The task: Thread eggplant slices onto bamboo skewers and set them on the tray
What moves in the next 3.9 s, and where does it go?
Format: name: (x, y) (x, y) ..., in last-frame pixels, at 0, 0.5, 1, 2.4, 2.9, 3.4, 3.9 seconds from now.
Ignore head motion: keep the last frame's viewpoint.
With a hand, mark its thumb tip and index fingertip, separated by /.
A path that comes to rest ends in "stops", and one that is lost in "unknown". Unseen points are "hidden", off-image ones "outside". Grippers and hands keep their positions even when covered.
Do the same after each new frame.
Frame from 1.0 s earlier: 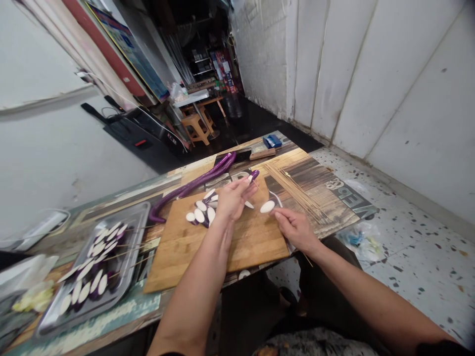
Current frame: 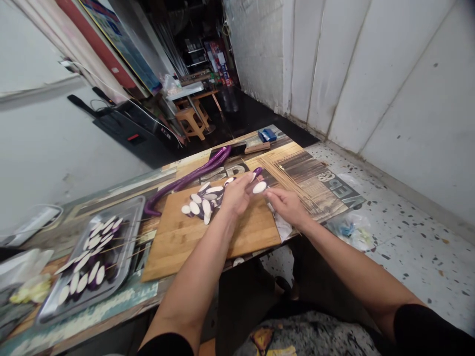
eggplant slice: (257, 173) (260, 178) (264, 180) (260, 182) (259, 183) (257, 186) (256, 188)
left hand: (253, 172)/(255, 172) (258, 175)/(261, 178) (241, 201)/(247, 197) (244, 168)/(241, 163) (247, 170)/(238, 160) (239, 168)/(235, 167) (238, 168)/(236, 164)

